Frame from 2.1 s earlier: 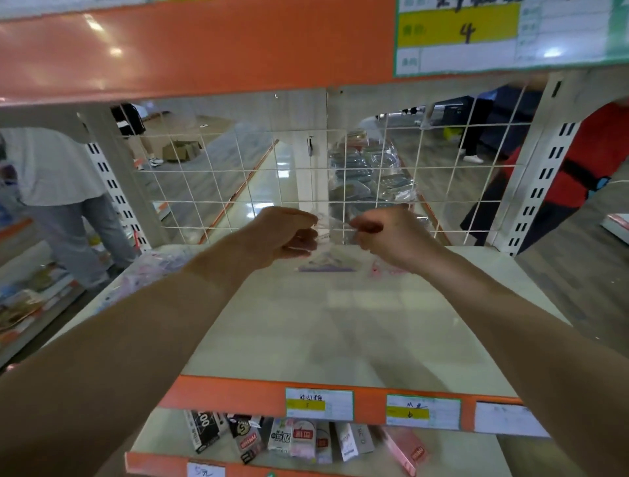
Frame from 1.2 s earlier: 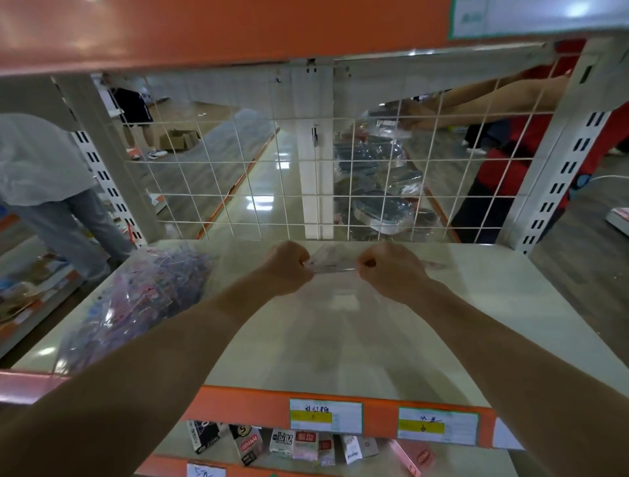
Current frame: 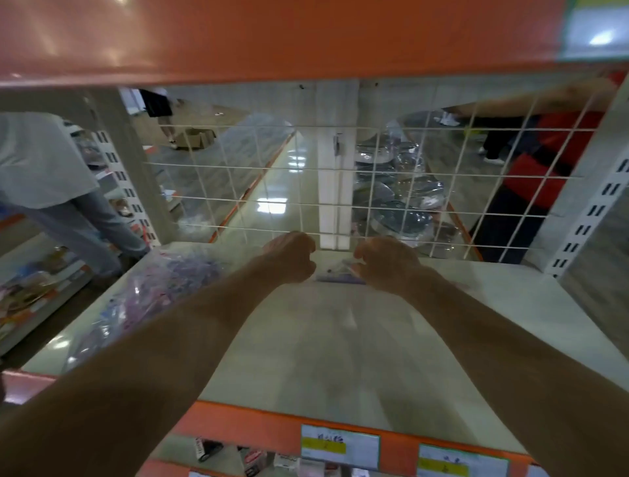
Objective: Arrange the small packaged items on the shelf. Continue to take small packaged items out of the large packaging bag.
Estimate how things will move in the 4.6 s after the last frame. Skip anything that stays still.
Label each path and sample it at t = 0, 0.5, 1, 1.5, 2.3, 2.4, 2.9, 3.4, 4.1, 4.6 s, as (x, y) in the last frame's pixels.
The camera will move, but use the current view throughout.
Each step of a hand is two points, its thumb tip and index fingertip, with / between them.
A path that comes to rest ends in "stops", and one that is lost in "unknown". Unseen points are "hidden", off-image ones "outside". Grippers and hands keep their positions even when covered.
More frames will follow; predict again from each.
pink patterned set square in wrapper: hidden hidden hidden (135, 279) (28, 307) (40, 305) (80, 293) (166, 277) (340, 276) (375, 301)
clear set square in wrapper: hidden hidden hidden hidden hidden hidden (167, 291) (243, 271) (455, 251) (443, 289)
left hand: (312, 259)/(312, 249) (172, 262)/(174, 250) (110, 301)/(117, 289) (133, 271)/(142, 272) (58, 284)/(54, 292) (67, 283)/(61, 290) (101, 277)/(98, 276) (190, 253)/(190, 253) (357, 248)/(356, 250) (411, 268)/(403, 284)
right hand: (349, 259)/(356, 251) (212, 274)/(223, 284) (152, 312)/(176, 304) (168, 273)/(169, 275) (119, 304)/(162, 271) (126, 307)/(172, 275) (164, 322)/(179, 317) (277, 282)/(262, 284) (494, 255)/(487, 252) (489, 296)/(479, 291)

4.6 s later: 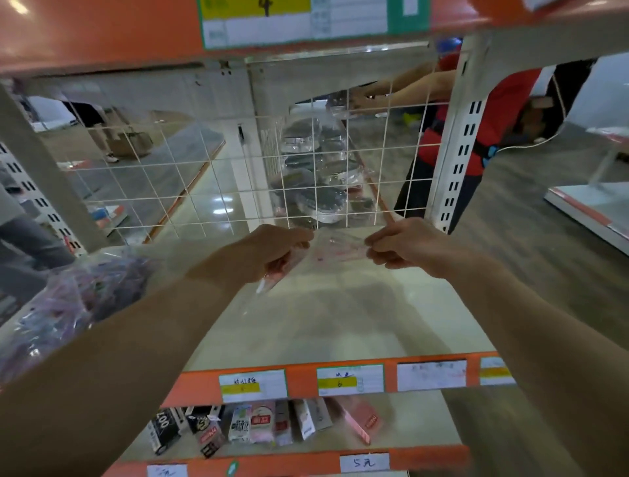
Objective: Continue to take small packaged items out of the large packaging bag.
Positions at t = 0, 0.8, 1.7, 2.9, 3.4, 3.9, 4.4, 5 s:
pink patterned set square in wrapper: (282, 266) (286, 268) (327, 237) (312, 249) (271, 252) (289, 250) stops
clear set square in wrapper: (340, 248) (340, 277) (338, 279) (338, 279) (338, 279) (338, 279) (290, 281) (283, 272)
left hand: (311, 234)/(307, 249) (289, 244)/(296, 249) (307, 229)/(306, 227) (279, 245)/(291, 241) (241, 247)/(252, 245) (284, 257)/(291, 237) (279, 281)/(274, 282) (266, 275)/(267, 278)
right hand: (373, 246)/(366, 245) (371, 269)/(376, 268) (344, 234)/(347, 225) (336, 248)/(331, 248) (289, 253)/(286, 246) (327, 261)/(319, 239) (302, 276)/(301, 274) (290, 262)/(285, 259)

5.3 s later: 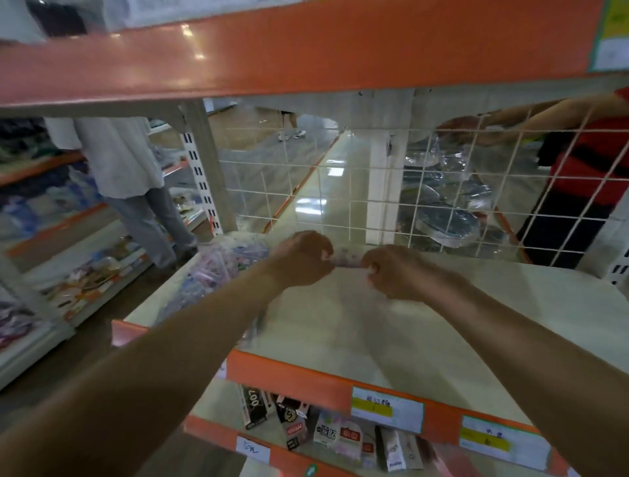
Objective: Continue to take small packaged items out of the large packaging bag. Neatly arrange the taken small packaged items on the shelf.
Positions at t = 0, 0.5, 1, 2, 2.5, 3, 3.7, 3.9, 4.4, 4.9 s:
pink set square in wrapper: hidden hidden hidden hidden (222, 259) (267, 238) (385, 228) (403, 234) (455, 232) (486, 242)
pale translucent set square in wrapper: hidden hidden (200, 262) (142, 248) (162, 241) (216, 243) (355, 229) (377, 239) (373, 249) (402, 248)
left hand: (333, 259)/(332, 246) (174, 278)/(178, 271) (187, 267)/(190, 258) (146, 253)/(155, 256) (175, 259)/(173, 259) (220, 232)/(228, 233) (368, 242)/(370, 242) (394, 261)/(393, 257) (375, 251)/(381, 254) (413, 223)/(407, 246)
right hand: (365, 272)/(357, 262) (204, 282)/(230, 269) (226, 287)/(236, 295) (199, 264)/(209, 254) (249, 254)/(253, 267) (299, 256)/(294, 266) (368, 272)/(369, 275) (382, 282)/(382, 286) (467, 267)/(470, 273) (497, 250)/(493, 261)

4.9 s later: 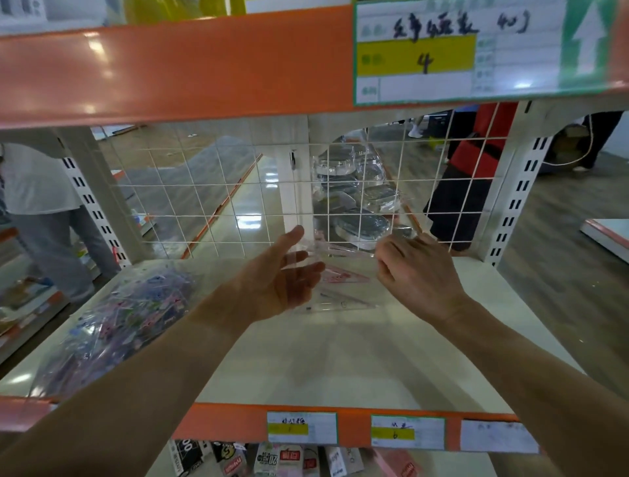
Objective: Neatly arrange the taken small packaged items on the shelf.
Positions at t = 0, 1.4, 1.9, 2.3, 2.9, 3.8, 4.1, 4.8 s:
pink set square in wrapper: (378, 246) (327, 273) (334, 274) stops
pale translucent set square in wrapper: (307, 261) (278, 262) (321, 251) (335, 251) (353, 231) (337, 269) (338, 270) (322, 264)
left hand: (311, 235)/(314, 257) (270, 257)/(280, 258) (312, 247)/(318, 262) (305, 258)/(310, 254) (307, 242)/(313, 248) (308, 272)/(322, 280) (306, 275)/(316, 274) (288, 273)/(286, 268)
right hand: (391, 251)/(389, 262) (361, 267)/(362, 273) (329, 250)/(323, 248) (355, 249)/(345, 233) (370, 232)/(365, 237) (370, 274)/(364, 258) (369, 274)/(364, 269) (361, 258)/(358, 265)

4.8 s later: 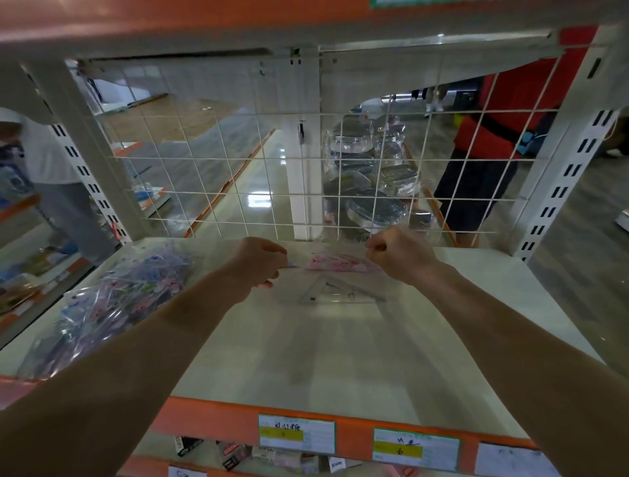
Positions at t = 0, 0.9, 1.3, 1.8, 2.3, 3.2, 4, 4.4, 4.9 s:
pale translucent set square in wrapper: (329, 251) (332, 284) (332, 291) (340, 292) (339, 291) (336, 290) (336, 243) (331, 254) (330, 259)
left hand: (291, 260)/(290, 254) (286, 282)/(292, 277) (293, 297)/(295, 288) (306, 302)/(308, 291) (317, 302)/(312, 284) (316, 301)/(307, 297) (312, 251)/(310, 254) (297, 248)/(302, 247) (292, 253)/(298, 252)
right hand: (373, 246)/(369, 253) (381, 290)/(374, 298) (375, 292)/(363, 296) (396, 278)/(389, 289) (373, 299)/(386, 306) (367, 297)/(383, 304) (363, 253)/(359, 241) (370, 251)/(362, 262) (354, 269)/(358, 257)

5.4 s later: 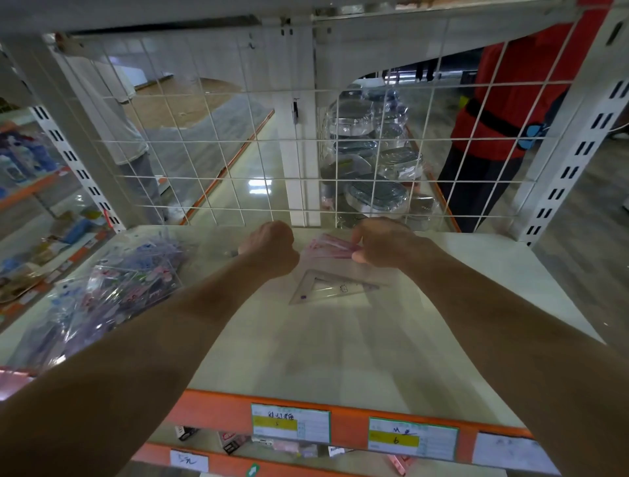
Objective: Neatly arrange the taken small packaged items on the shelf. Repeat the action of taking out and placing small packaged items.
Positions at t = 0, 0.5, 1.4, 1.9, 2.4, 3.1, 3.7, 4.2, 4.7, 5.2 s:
red-printed set square in wrapper: hidden hidden hidden hidden hidden (85, 254) (94, 255) (91, 241) (39, 246) (18, 243)
green-printed set square in wrapper: hidden hidden hidden outside outside outside (16, 298) (36, 279) outside outside
left hand: (289, 250)/(290, 241) (302, 246)/(299, 242) (171, 247)/(176, 232) (53, 286)/(62, 270) (101, 299)/(88, 274) (82, 272)/(84, 280) (88, 264)/(92, 267) (91, 253)/(95, 254) (57, 259)/(66, 258) (34, 260)/(42, 260)
right hand: (353, 251)/(354, 243) (372, 254)/(367, 242) (250, 236)/(255, 247) (140, 278)/(173, 255) (176, 266)/(171, 275) (112, 340)/(146, 319) (174, 274)/(169, 287) (199, 252)/(184, 259) (148, 279)/(141, 296) (165, 255)/(158, 261)

